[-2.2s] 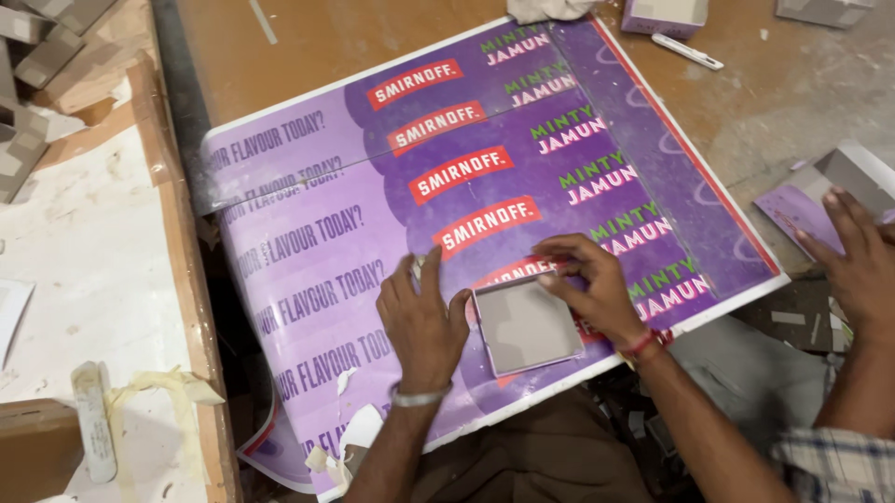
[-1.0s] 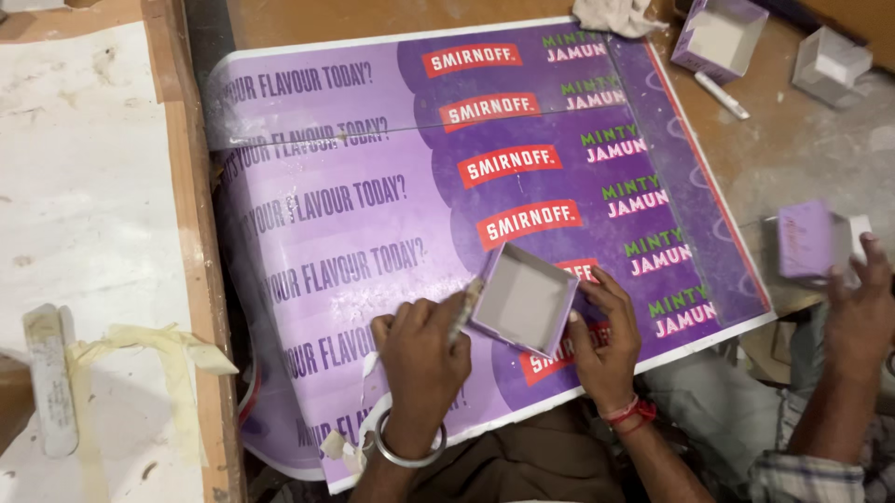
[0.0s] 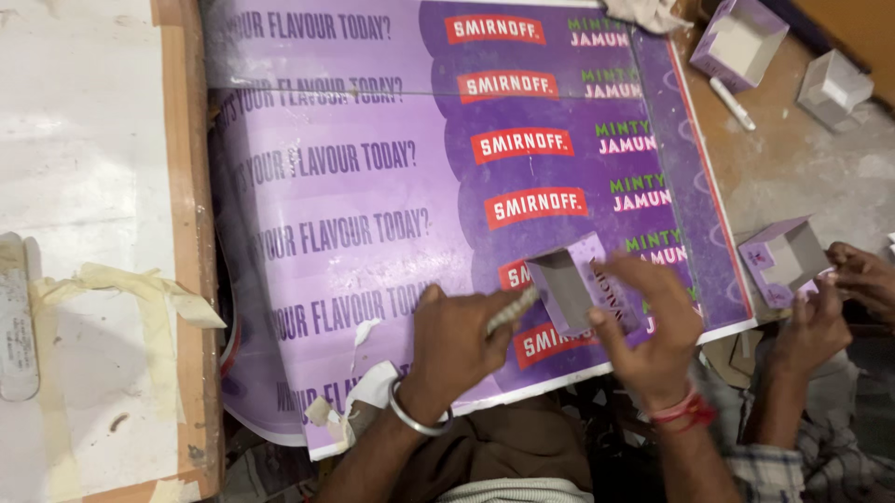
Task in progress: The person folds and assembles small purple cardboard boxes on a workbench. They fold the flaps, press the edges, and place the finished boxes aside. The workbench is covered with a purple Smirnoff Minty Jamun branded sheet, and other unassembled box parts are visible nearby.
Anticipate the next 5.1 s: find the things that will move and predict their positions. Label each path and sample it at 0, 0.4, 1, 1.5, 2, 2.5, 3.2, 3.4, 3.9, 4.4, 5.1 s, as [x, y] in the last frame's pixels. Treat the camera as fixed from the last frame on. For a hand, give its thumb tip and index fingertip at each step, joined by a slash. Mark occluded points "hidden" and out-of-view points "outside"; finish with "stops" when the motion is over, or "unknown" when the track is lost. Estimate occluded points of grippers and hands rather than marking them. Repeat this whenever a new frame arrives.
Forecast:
small purple cardboard box: [580, 288] [567, 293] [556, 293] [569, 285] [558, 291] [556, 295] [557, 295] [571, 286] [581, 273] [561, 298] [580, 300]
flat taped creasing stick: [509, 313] hidden hidden hidden hidden [528, 343] [492, 305] [503, 313] [502, 314] [527, 325] [545, 337]
left hand: [516, 323]/[529, 297] [513, 346]/[540, 312] [517, 360]/[548, 328] [497, 355]/[526, 316] [505, 370]/[539, 326] [505, 371]/[544, 339] [477, 330]/[504, 298] [489, 337]/[507, 309] [499, 331]/[506, 300] [504, 349]/[533, 326] [521, 354]/[548, 328]
right hand: [584, 300]/[605, 255] [548, 274]/[541, 226] [537, 284]/[539, 252] [541, 263]/[547, 234] [534, 277]/[534, 247] [529, 279]/[529, 243] [533, 285]/[532, 229] [677, 252]/[647, 216] [614, 275]/[672, 230] [541, 279]/[554, 273] [543, 286]/[525, 270]

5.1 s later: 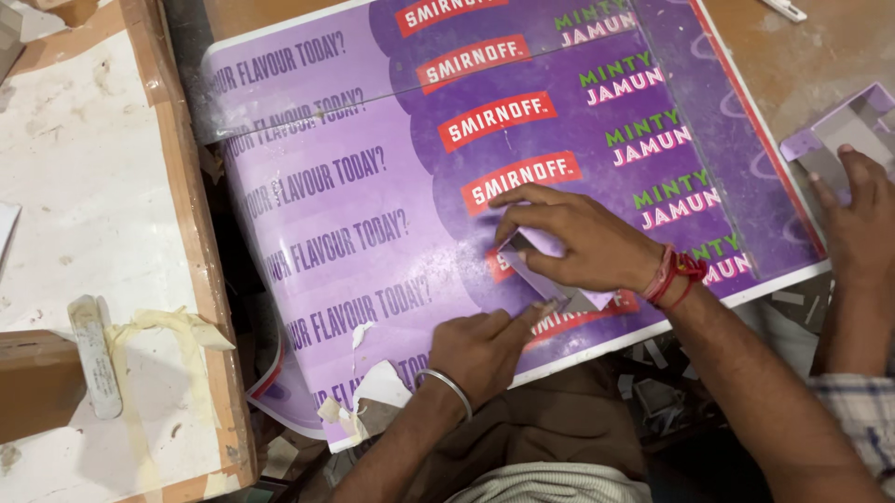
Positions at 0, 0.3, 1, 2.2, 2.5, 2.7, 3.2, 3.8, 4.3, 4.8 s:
small purple cardboard box: [557, 271] [554, 273] [555, 268] [552, 267] [548, 268] [547, 268] [542, 268] [542, 280] [546, 284] [535, 270]
flat taped creasing stick: [541, 313] hidden hidden hidden hidden hidden hidden hidden [436, 320] [438, 330]
left hand: [519, 333]/[542, 304] [483, 287]/[496, 268] [517, 323]/[537, 302] [494, 288]/[495, 286] [531, 326]/[553, 306] [493, 285]/[489, 296] [487, 282]/[495, 270] [487, 297]/[490, 282] [444, 335]/[435, 301] [447, 333]/[435, 303]
right hand: [516, 261]/[494, 247] [521, 269]/[505, 253] [516, 265]/[508, 254] [498, 267]/[496, 254] [497, 269]/[499, 257] [494, 268]/[496, 258] [496, 263]/[492, 253] [494, 279]/[488, 267] [628, 287]/[652, 225] [524, 258]/[526, 220]

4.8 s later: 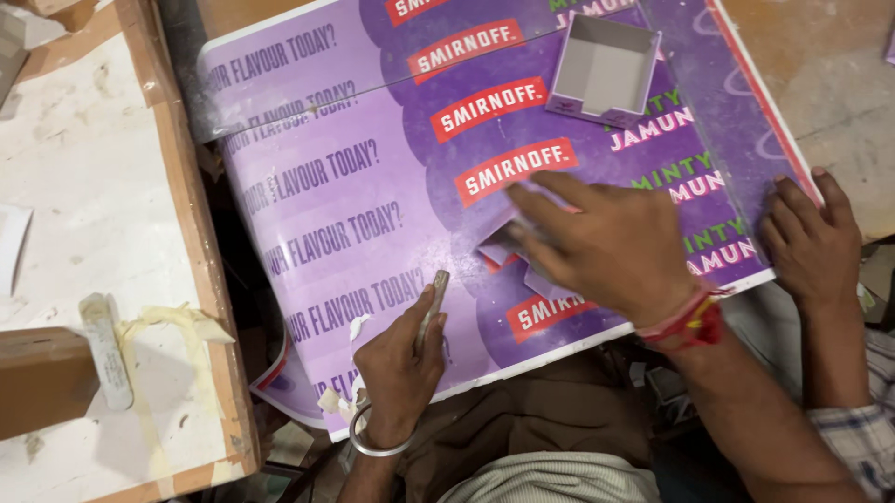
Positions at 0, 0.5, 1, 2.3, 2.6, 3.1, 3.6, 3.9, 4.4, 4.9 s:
small purple cardboard box: [529, 251] [503, 251] [517, 243] hidden hidden hidden hidden hidden hidden hidden
small purple cardboard box: [604, 70] [604, 70] [604, 70] [604, 70] [604, 70] [605, 74] [481, 234] [479, 262] [457, 256] [459, 257]
flat taped creasing stick: [432, 310] [441, 300] [449, 291] [395, 278] [391, 281] [392, 282] [433, 289] [428, 299] hidden hidden
left hand: [442, 313]/[428, 283] [526, 314]/[532, 304] [457, 305]/[442, 277] [400, 291]/[377, 269] [399, 291]/[375, 269] [400, 292]/[374, 268] [439, 294]/[429, 271] [441, 289]/[429, 265] [455, 295]/[453, 297] [465, 306]/[463, 313]
right hand: [518, 238]/[520, 198] [470, 256]/[471, 212] [494, 248]/[490, 209] outside [686, 174]/[710, 135] [594, 137]/[612, 126] [512, 289]/[508, 280] [517, 325]/[534, 314] [444, 286]/[427, 235] [442, 286]/[430, 235]

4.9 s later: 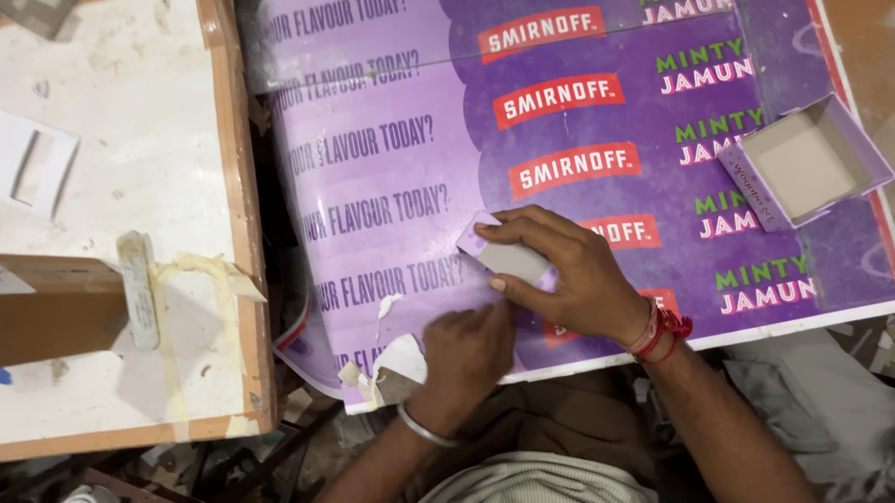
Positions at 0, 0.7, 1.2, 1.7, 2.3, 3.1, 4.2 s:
small purple cardboard box: [509, 258] [500, 254] [504, 267] [514, 263] [476, 231] [558, 262] [554, 269]
flat taped creasing stick: hidden hidden hidden [448, 290] [478, 301] hidden hidden
left hand: [502, 306]/[499, 313] [494, 332]/[507, 309] [479, 312]/[493, 280] [455, 302]/[443, 273] [479, 311]/[472, 285] [540, 324]/[553, 303] [511, 302]/[521, 286]
right hand: [489, 286]/[483, 233] [484, 282]/[478, 231] [480, 286]/[475, 229] [585, 287]/[579, 173] [493, 254]/[532, 158] [521, 267]/[524, 211] [513, 256]/[543, 232]

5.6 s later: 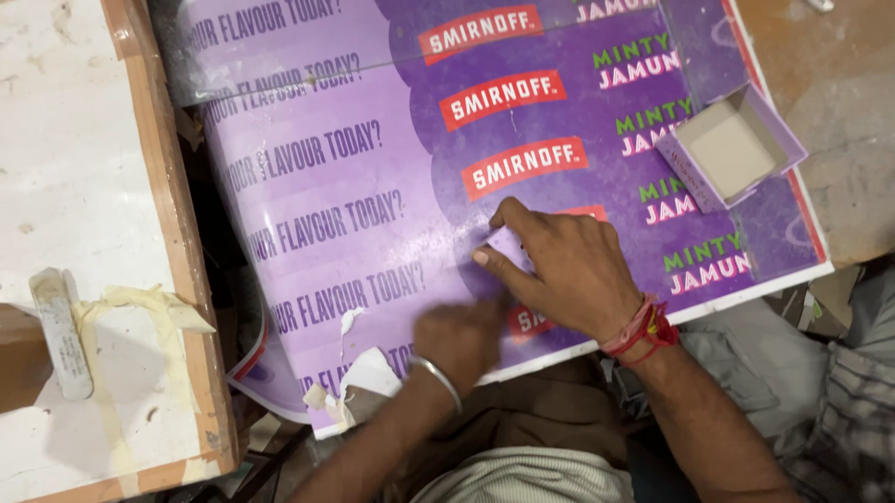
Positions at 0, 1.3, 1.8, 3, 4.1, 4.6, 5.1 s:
small purple cardboard box: [517, 260] [535, 268] [523, 268] [543, 261] hidden hidden hidden
small purple cardboard box: [731, 147] [731, 147] [731, 147] [731, 147] [751, 150] [517, 287] [504, 278]
left hand: [495, 312]/[501, 302] [423, 266]/[420, 253] [434, 267]/[422, 248] [428, 270]/[413, 249] [431, 270]/[418, 250] [431, 275]/[406, 244] [501, 334]/[490, 320]
right hand: [478, 259]/[507, 232] [552, 320]/[622, 263] [550, 251]/[558, 203] [547, 313]/[546, 320] [667, 213]/[704, 182] [508, 292]/[504, 263] [519, 328]/[534, 314]

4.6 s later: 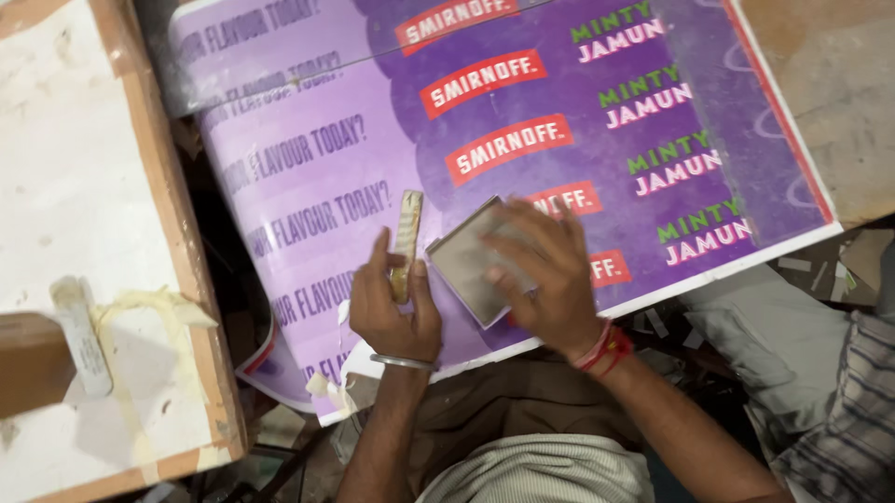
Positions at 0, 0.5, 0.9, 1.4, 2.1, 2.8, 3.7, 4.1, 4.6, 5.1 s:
small purple cardboard box: [485, 261] [479, 256] [476, 255] [497, 253] [496, 260] [489, 263] [512, 256] [512, 256] [525, 275] [531, 244]
flat taped creasing stick: [406, 245] [391, 253] [391, 253] [391, 253] [391, 253] [391, 253] [391, 253] [391, 253] [412, 266] [494, 256]
left hand: [413, 261]/[383, 232] [488, 313]/[474, 299] [487, 307]/[478, 281] [478, 309]/[486, 298] [506, 322]/[483, 294] [437, 496]/[437, 467] [584, 349]/[539, 341] [571, 368]/[546, 348] [407, 289]/[398, 271] [474, 297]/[475, 274]
right hand: [487, 270]/[482, 241] [509, 306]/[523, 290] [509, 299]/[508, 274] [536, 293]/[525, 291] [523, 302]/[537, 286] [549, 284]/[571, 253] [571, 277]/[591, 259] [587, 297]/[612, 274] [557, 254]/[548, 222] [543, 268]/[556, 229]

